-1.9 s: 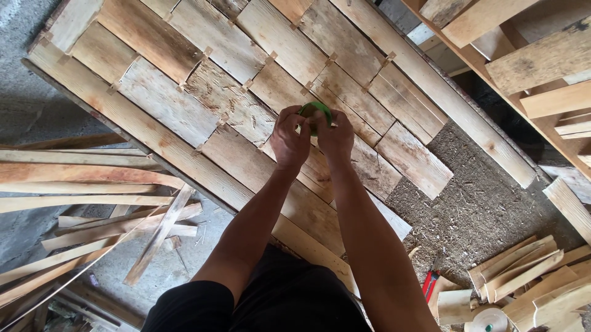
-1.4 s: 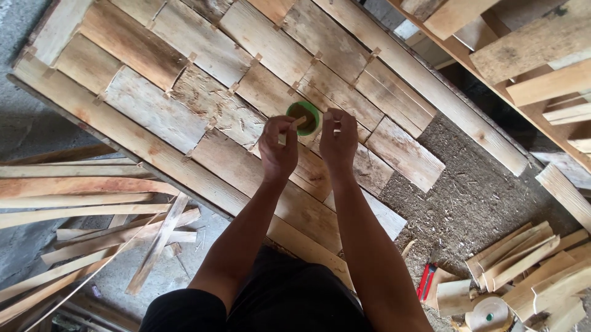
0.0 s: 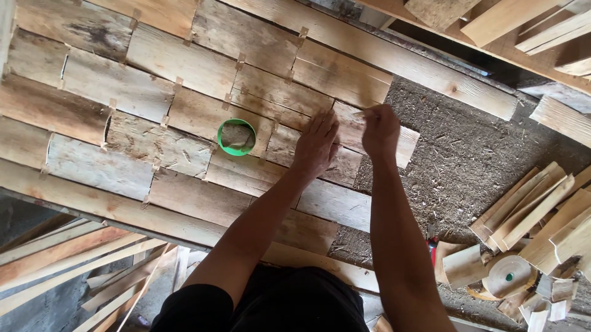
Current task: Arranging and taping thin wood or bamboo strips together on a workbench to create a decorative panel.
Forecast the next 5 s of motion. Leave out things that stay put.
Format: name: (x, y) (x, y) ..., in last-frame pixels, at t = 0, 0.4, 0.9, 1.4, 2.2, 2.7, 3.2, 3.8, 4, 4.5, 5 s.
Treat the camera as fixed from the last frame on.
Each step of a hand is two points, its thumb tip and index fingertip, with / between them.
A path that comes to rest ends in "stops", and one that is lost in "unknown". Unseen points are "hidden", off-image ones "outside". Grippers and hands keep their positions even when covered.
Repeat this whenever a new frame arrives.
short brown tape piece: (367, 112) (410, 141) (406, 142) (402, 137) (333, 103) stops
pinkish wood slat with brown stains: (362, 130) (372, 134) (370, 134) (381, 138) stops
left hand: (340, 146)/(336, 121) (336, 139)/(335, 120) (334, 139)/(334, 121) stops
right hand: (372, 112)/(371, 112) (418, 143)/(417, 146) (414, 146)/(414, 148) (409, 140)/(410, 141) (335, 95)/(341, 96) (334, 97)/(340, 98) (332, 96)/(338, 97) (331, 94)/(342, 93) (330, 94)/(342, 94) (329, 102)/(341, 96) (330, 104)/(341, 97)

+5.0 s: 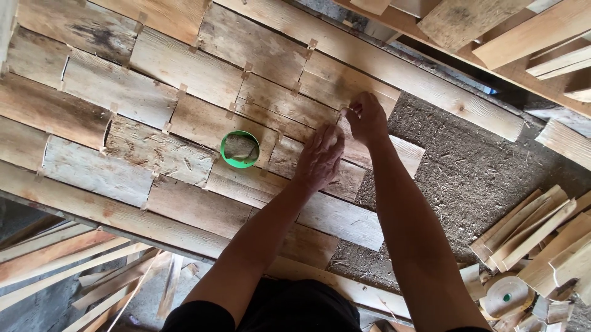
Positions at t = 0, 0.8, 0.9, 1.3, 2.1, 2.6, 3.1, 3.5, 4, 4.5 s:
left hand: (341, 151)/(343, 131) (341, 153)/(341, 133) (341, 151)/(341, 132) (342, 150)/(343, 130) (341, 152)/(340, 133) (336, 153)/(338, 137) (333, 148)/(339, 135) (342, 153)/(337, 125) (350, 218)/(351, 209) (391, 264)/(391, 258)
right hand: (341, 112)/(353, 105) (348, 97)/(357, 99) (345, 101)/(356, 100) (336, 111)/(354, 103) (352, 96)/(356, 98) (396, 155)/(391, 156) (377, 277)/(372, 273) (383, 298)/(383, 294) (417, 261)/(425, 259) (405, 260)/(417, 257)

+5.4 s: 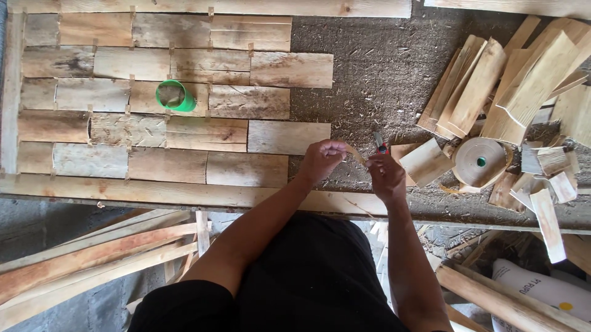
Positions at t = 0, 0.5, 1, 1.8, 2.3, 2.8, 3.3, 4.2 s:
red utility knife: (381, 148) (381, 148) (381, 156) (361, 166) (354, 160) (350, 160) (350, 160) (359, 149)
brown paper tape strip: (356, 155) (338, 160) (328, 156) (325, 150) (330, 148) (333, 147) (335, 146) (344, 142)
left hand: (343, 154)/(346, 146) (340, 151)/(337, 138) (327, 146)/(327, 142) (328, 150)/(336, 137) (330, 154)/(340, 139) (329, 154)/(340, 140) (330, 154)/(340, 140) (338, 156)/(344, 142)
right hand: (369, 162)/(373, 160) (348, 171)/(349, 170) (372, 169)/(387, 158) (362, 173)/(358, 160) (357, 167)/(354, 158) (354, 167)/(352, 158) (353, 166)/(353, 157) (356, 158)/(365, 155)

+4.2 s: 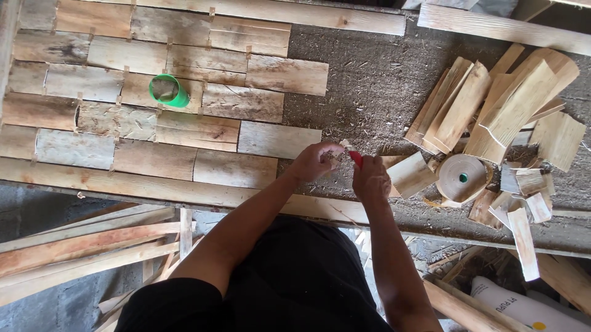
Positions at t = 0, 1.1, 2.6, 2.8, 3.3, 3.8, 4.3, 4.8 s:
red utility knife: (356, 158) (360, 143) (353, 149) stops
brown paper tape strip: (342, 149) (353, 146) (244, 157) (268, 148) (253, 148) (238, 148) (223, 148) (202, 145)
whitish wood slat: (280, 140) (280, 140) (280, 140) (280, 140) (274, 131) (272, 130) (231, 124) (231, 124)
left hand: (335, 163)/(342, 149) (329, 164)/(330, 150) (244, 153)/(228, 134) (236, 160)/(222, 141) (234, 164)/(224, 136) (234, 162)/(227, 137) (192, 147)/(175, 118) (178, 142)/(156, 112)
right hand: (352, 167)/(361, 164) (363, 147)/(360, 146) (257, 151)/(252, 150) (260, 149)/(264, 144) (289, 151)/(305, 131) (291, 152)/(306, 131) (229, 148)/(226, 149) (206, 139)/(205, 134)

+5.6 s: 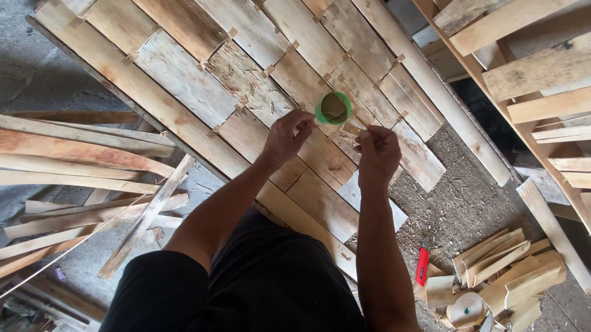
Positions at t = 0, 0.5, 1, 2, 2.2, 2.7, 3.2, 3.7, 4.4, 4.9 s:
brown paper tape strip: (352, 129) (334, 120) (322, 122) (326, 124) (332, 118) (331, 98) (342, 106) (341, 111) (327, 105) (321, 105)
left hand: (315, 128)/(313, 117) (290, 127)/(298, 127) (211, 163)/(215, 164) (192, 152)/(195, 154) (182, 137)/(180, 137) (303, 102)/(270, 80) (333, 99)/(296, 81) (323, 94)/(297, 79) (318, 103)/(305, 79) (317, 104)/(308, 84)
right hand: (365, 132)/(370, 130) (346, 125)/(349, 121) (331, 124)/(334, 118) (336, 128)/(339, 122) (342, 122)/(344, 116) (339, 102)/(348, 98) (339, 104)/(352, 101) (352, 113)/(366, 110) (343, 105)/(355, 96) (331, 103)/(336, 103)

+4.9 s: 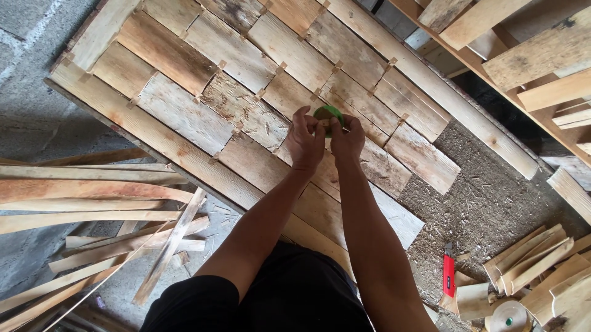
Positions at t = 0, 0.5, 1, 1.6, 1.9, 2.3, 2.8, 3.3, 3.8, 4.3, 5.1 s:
brown paper tape strip: (324, 124) (325, 125) (322, 125) (352, 142) (372, 151) (407, 146) (391, 145) (395, 140) stops
left hand: (319, 124)/(307, 107) (317, 125)/(306, 109) (317, 125)/(305, 109) (345, 143)/(330, 126) (368, 151)/(353, 132) (378, 172)/(384, 156) (376, 162)/(384, 149) (377, 167)/(388, 153) (378, 170)/(388, 152) (377, 173)/(385, 155) (376, 171)/(387, 150)
right hand: (334, 120)/(340, 118) (335, 117)/(338, 120) (334, 118)/(339, 120) (366, 142)/(359, 143) (383, 152)/(379, 153) (418, 144)/(417, 145) (398, 142)/(399, 141) (397, 139)/(398, 139) (396, 137)/(401, 139) (394, 135)/(403, 138) (389, 139)/(403, 136)

